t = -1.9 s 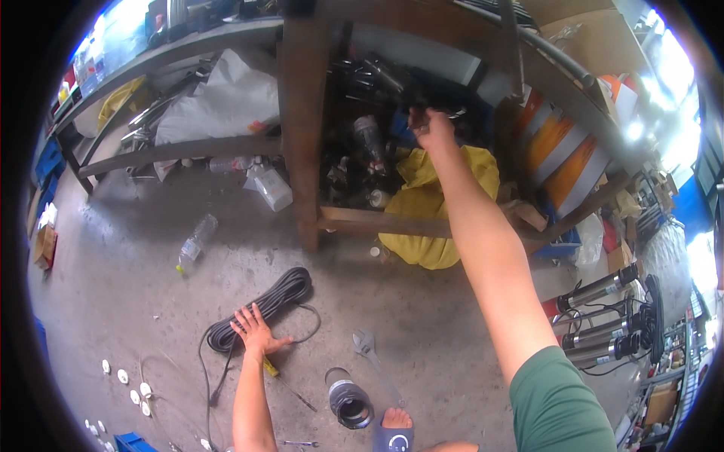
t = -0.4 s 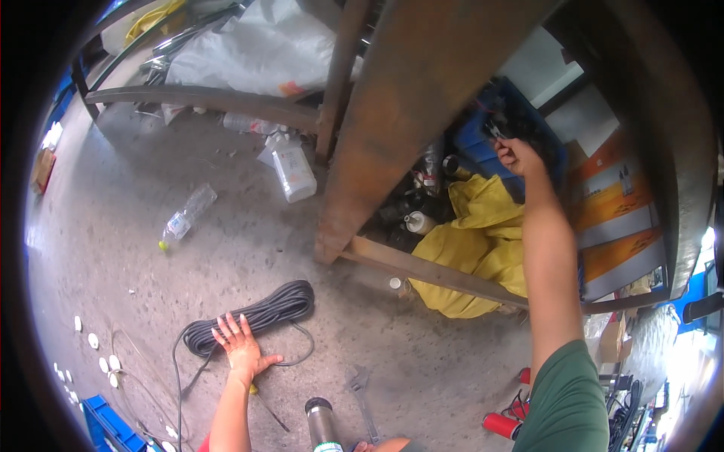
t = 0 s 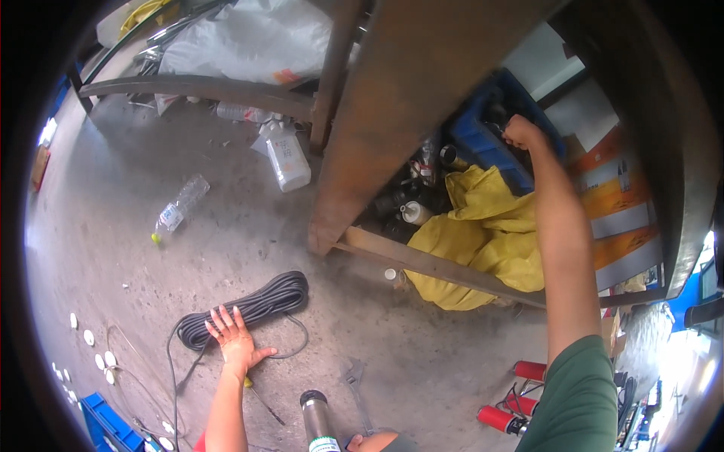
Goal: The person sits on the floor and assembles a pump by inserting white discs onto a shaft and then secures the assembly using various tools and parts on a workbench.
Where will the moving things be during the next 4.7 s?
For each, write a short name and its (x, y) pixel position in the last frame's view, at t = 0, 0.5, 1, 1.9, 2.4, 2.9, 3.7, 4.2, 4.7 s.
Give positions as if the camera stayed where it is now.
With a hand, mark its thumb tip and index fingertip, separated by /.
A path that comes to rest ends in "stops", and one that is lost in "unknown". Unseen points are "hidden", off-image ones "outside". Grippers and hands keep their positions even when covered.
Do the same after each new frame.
silver snap-ring pliers: (499, 127) (510, 137) (525, 132) hidden hidden (499, 224) (565, 220) outside (329, 437)
black round pump fitting: hidden hidden hidden hidden hidden hidden (531, 227) outside outside
left hand: (275, 354)/(229, 308) (276, 355)/(231, 307) (280, 351)/(234, 303) (280, 355)/(237, 307) (271, 345)/(232, 292) (291, 359)/(245, 311) (276, 361)/(238, 315) outside outside
right hand: (504, 135)/(506, 140) (510, 140)/(504, 144) (513, 145)/(517, 147) (523, 118)/(525, 118) (567, 188)/(569, 182) (497, 229)/(497, 231) (541, 240)/(549, 228) outside (316, 445)/(322, 440)

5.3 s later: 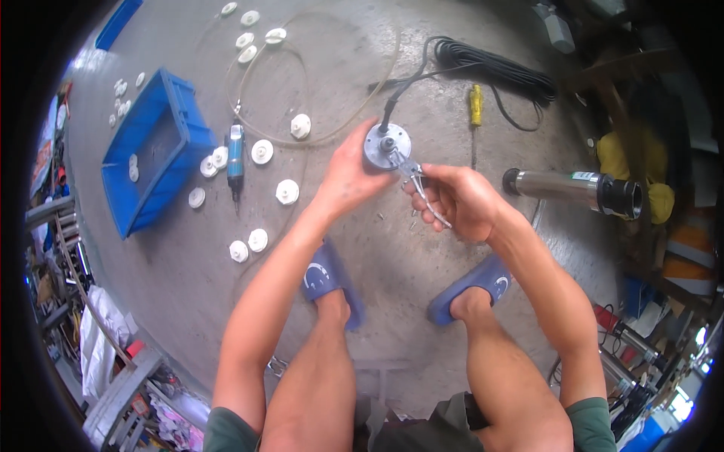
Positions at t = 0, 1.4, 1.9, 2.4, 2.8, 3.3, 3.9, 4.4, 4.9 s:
silver snap-ring pliers: (415, 179) (413, 168) (414, 162) (416, 171) (417, 164) (423, 163) (407, 160) (443, 168) (452, 147)
left hand: (390, 175)/(374, 118) (402, 171)/(382, 124) (404, 168)/(384, 121) (402, 166)/(384, 122) (404, 169)/(383, 122) (398, 171)/(384, 123) (398, 146)/(390, 135) (391, 148)/(388, 134) (403, 163)/(422, 195)
right hand: (426, 165)/(407, 191) (414, 151)/(399, 170) (419, 152)/(405, 171) (418, 164)/(407, 180) (415, 158)/(407, 175) (430, 180)/(437, 170) (417, 173)/(422, 165) (450, 186)/(459, 175) (412, 216)/(422, 175)

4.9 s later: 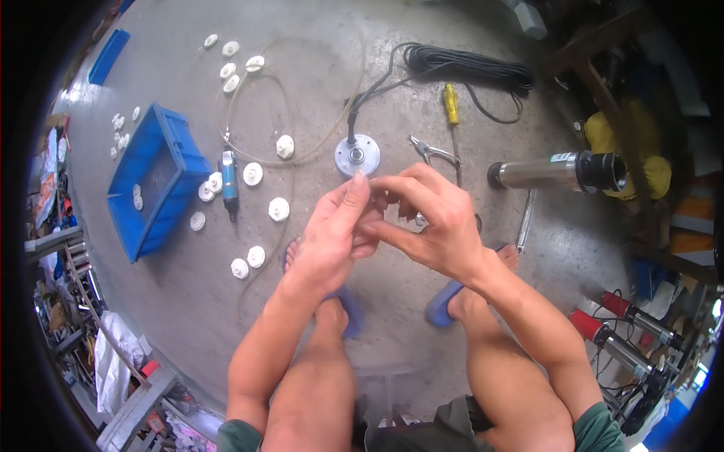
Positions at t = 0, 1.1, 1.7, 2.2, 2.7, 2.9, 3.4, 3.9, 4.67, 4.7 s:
black round pump fitting: (465, 225) (465, 225) (465, 225) (465, 225) (465, 225) (465, 225) (465, 225) (472, 227) (418, 229) (418, 229)
red pump motor with silver ends: (358, 159) (358, 159) (358, 159) (358, 159) (358, 159) (358, 159) (378, 168) (505, 179) (465, 241) (460, 246)
small metal seal ring: hidden (383, 231) (371, 220) (374, 230) (465, 183) (485, 193) stops
left hand: (360, 171)/(386, 199) (364, 225)/(378, 227) (347, 215)/(376, 218) (356, 205)/(393, 202) (370, 196)/(349, 184) (386, 168)/(336, 140) (392, 164)/(351, 140) (457, 228)/(458, 202) (406, 220)/(424, 180) (403, 212)/(419, 179)
right hand: (377, 219)/(378, 180) (394, 235)/(368, 213) (377, 230)/(364, 205) (378, 238)/(367, 212) (464, 188)/(473, 182) (478, 198)/(487, 193) (431, 190)/(425, 177) (537, 187)/(525, 182) (478, 268)/(494, 224) (476, 273)/(491, 228)

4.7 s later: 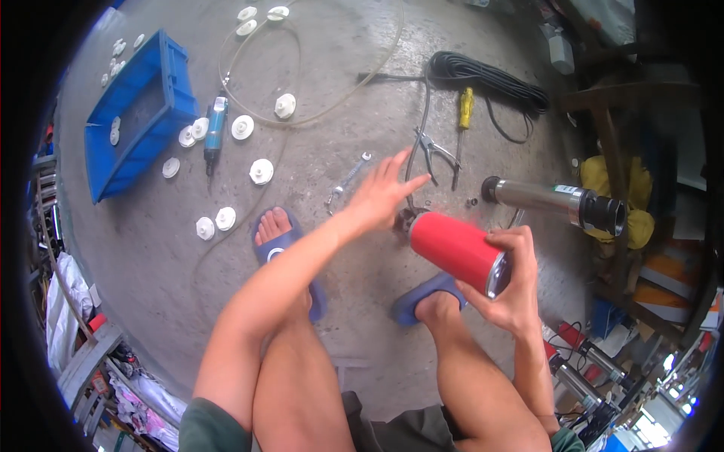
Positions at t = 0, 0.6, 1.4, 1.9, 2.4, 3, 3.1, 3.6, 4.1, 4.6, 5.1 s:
red pump motor with silver ends: (457, 250) (452, 254) (433, 235) (440, 236) (445, 244) (447, 229) (444, 228) (450, 223) (439, 217) (440, 225) (461, 227)
yellow-handled screwdriver: (465, 119) (465, 119) (465, 119) (472, 134) (586, 167) (599, 308) (594, 311) (578, 308) (586, 265) (576, 305) (572, 338)
left hand: (393, 201)/(419, 172) (382, 210)/(377, 199) (394, 234)/(413, 196) (416, 249)/(424, 197) (419, 263)/(434, 184) (446, 261)/(440, 184) (451, 262)/(440, 191) (476, 243)/(450, 201) (388, 240)/(367, 214) (433, 250)/(414, 224) (475, 249)/(471, 215)
right hand: (467, 281)/(494, 239) (461, 283)/(472, 242) (452, 264)/(435, 232) (462, 143)/(482, 136) (562, 156)/(565, 154) (616, 275)/(596, 294) (609, 281)/(589, 299) (588, 273)/(573, 294) (588, 233)/(577, 254) (622, 283)/(611, 281) (624, 336)/(601, 339)

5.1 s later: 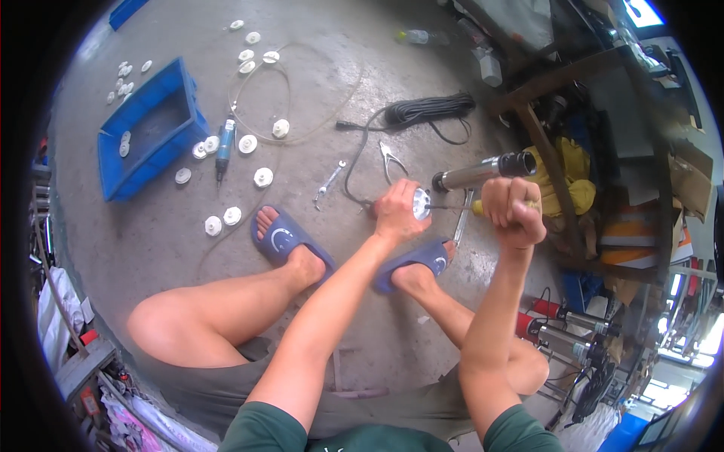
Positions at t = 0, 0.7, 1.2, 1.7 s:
yellow-handled screwdriver: (489, 208) (488, 196) (508, 196) (521, 190)
right hand: (523, 194)/(515, 211) (519, 161)/(511, 186) (555, 205)/(518, 182) (547, 215)/(515, 181)

